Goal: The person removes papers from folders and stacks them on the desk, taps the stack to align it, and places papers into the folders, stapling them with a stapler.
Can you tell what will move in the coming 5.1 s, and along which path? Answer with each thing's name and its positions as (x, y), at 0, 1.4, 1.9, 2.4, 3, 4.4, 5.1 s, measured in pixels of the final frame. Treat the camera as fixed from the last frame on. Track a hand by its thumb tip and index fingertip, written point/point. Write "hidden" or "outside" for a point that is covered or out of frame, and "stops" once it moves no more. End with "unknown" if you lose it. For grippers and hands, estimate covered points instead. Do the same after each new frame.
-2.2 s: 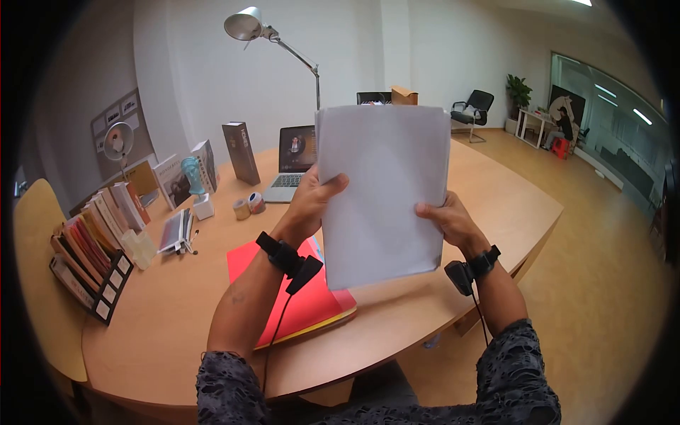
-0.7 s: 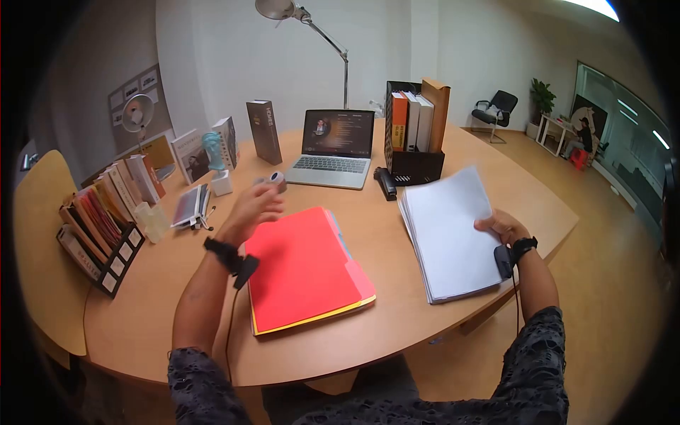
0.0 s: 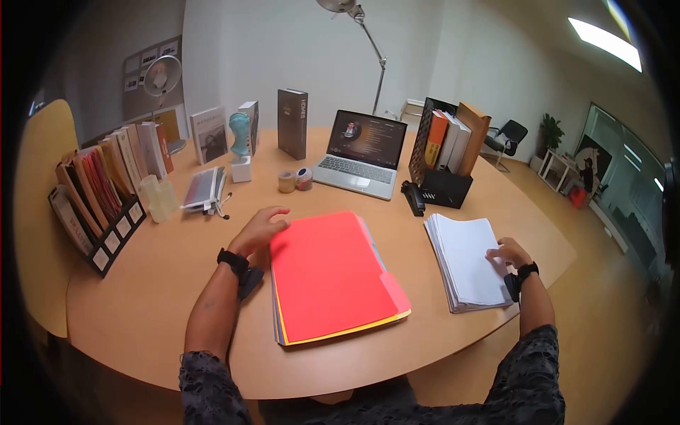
left hand: (288, 223)/(286, 213) (307, 240)/(302, 219) (305, 253)/(304, 229) (317, 267)/(314, 231) (315, 253)/(304, 228) (301, 267)/(294, 244) (302, 266)/(294, 243)
right hand: (490, 254)/(497, 248) (487, 252)/(490, 245) (487, 252)/(489, 245) (486, 251)/(490, 244) (486, 252)/(489, 245) (403, 268)/(404, 257) (382, 276)/(378, 273)

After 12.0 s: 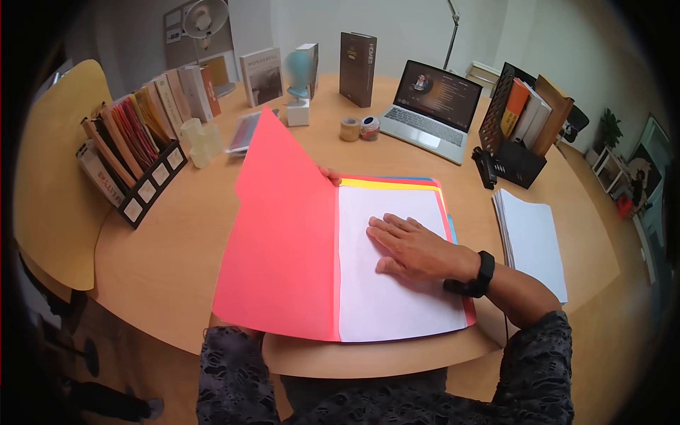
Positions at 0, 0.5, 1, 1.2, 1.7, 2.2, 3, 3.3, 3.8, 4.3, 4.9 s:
black stapler: (484, 168) (484, 168) (484, 168) (484, 168) (484, 168) (484, 164) (396, 164) (387, 172) (386, 175) (384, 179) (380, 188)
right hand: (379, 267)/(376, 228) (376, 262)/(371, 228) (372, 267)/(366, 232) (372, 267)/(366, 232) (387, 247)/(380, 211) (481, 163)/(488, 158) (415, 168)/(402, 155) (406, 176)/(391, 163) (404, 181)/(390, 171) (395, 185)/(377, 177) (390, 189)/(376, 181)

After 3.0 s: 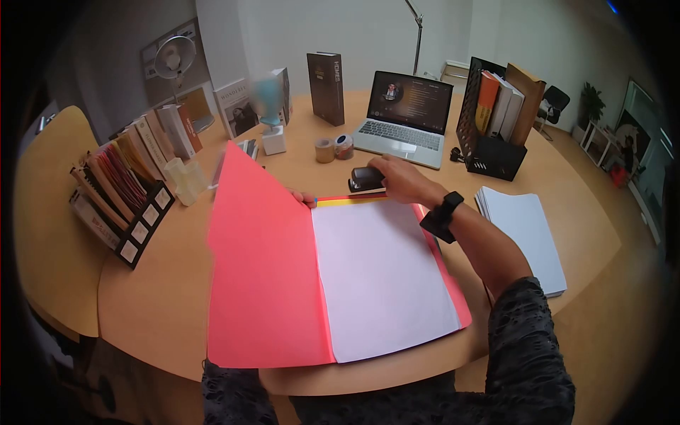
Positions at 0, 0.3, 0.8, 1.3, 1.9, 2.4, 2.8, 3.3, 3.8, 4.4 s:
red folder: (313, 279) (309, 282) (310, 282) (310, 281) (315, 282) (311, 277) (354, 257) (391, 281) (419, 277) (225, 279)
black stapler: (368, 181) (359, 191) (359, 193) (357, 198) (354, 207) (372, 177) (420, 171) (426, 175) (433, 177) (433, 177)
left hand: (295, 208)/(303, 205) (292, 205)/(298, 201) (297, 203)/(306, 199) (298, 202)/(306, 200) (313, 189)/(317, 193) (299, 199)/(307, 200) (303, 198)/(308, 196) (312, 211)/(310, 208) (308, 195)/(311, 194) (184, 248)/(192, 244)
right hand: (388, 182)/(374, 170) (380, 191)/(364, 181) (379, 196)/(364, 189) (369, 202)/(351, 196) (366, 206)/(351, 200) (382, 180)/(375, 172) (429, 173)/(432, 167) (435, 191)/(438, 180) (422, 203)/(423, 209) (407, 202)/(407, 213)

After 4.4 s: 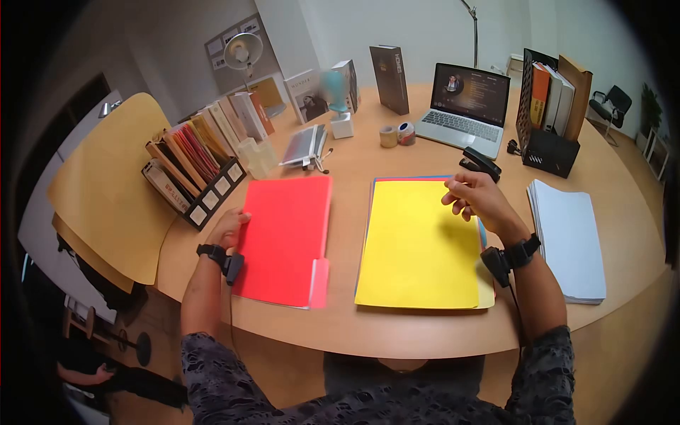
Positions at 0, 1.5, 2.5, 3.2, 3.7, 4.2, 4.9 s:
red folder: (285, 240) (243, 233) stops
yellow folder: (420, 244) (431, 246) (373, 246) (373, 247) (367, 248) (354, 247) (354, 249)
white paper sheet: hidden hidden hidden (569, 242) (585, 193) (434, 236) (422, 250)
left hand: (252, 213)/(259, 210) (396, 237)/(397, 203) (348, 192)/(364, 183) (370, 167)/(386, 161) (319, 269)/(336, 260) (343, 182)/(356, 175) (340, 178)/(353, 174)
right hand: (450, 181)/(451, 191) (483, 197)/(480, 198) (424, 221)/(417, 206) (588, 238)/(596, 239) (615, 187)/(611, 187) (473, 207)/(472, 206) (475, 227)/(478, 237)

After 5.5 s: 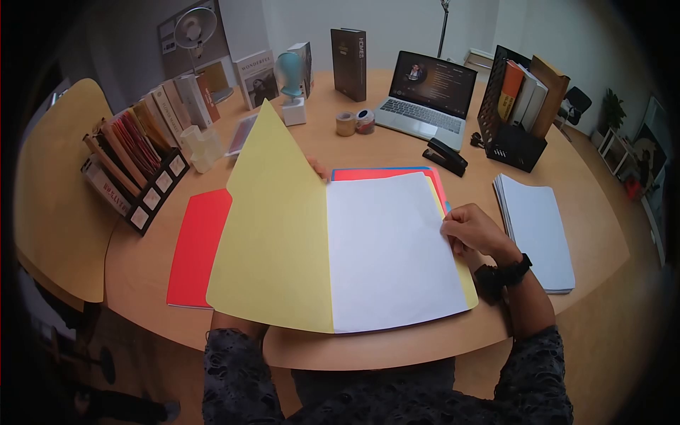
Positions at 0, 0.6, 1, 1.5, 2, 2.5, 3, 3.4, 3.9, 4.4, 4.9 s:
yellow folder: (319, 255) (319, 255) (320, 254) (321, 251) (325, 252) (325, 251) (327, 251) (324, 251) (320, 250) (319, 248) (385, 232)
black stapler: (445, 156) (445, 156) (445, 156) (443, 157) (402, 142) (376, 166) (373, 176) (372, 177) (377, 165) (428, 152) (439, 156)
left hand: (303, 166)/(317, 162) (299, 167)/(314, 165) (298, 173)/(314, 172) (316, 160)/(331, 160) (313, 167)/(326, 166) (314, 160)/(326, 159) (319, 166)/(329, 166) (321, 173)/(328, 172) (323, 168)/(328, 166) (319, 167)/(323, 165) (333, 175)/(331, 171)
right hand: (447, 228)/(451, 239) (444, 230)/(452, 241) (449, 226)/(459, 240) (443, 149)/(447, 142) (410, 147)/(401, 135) (389, 167)/(376, 159) (388, 180)/(372, 171) (384, 175)/(369, 171) (392, 169)/(375, 159) (437, 156)/(436, 148) (451, 162)/(453, 149)

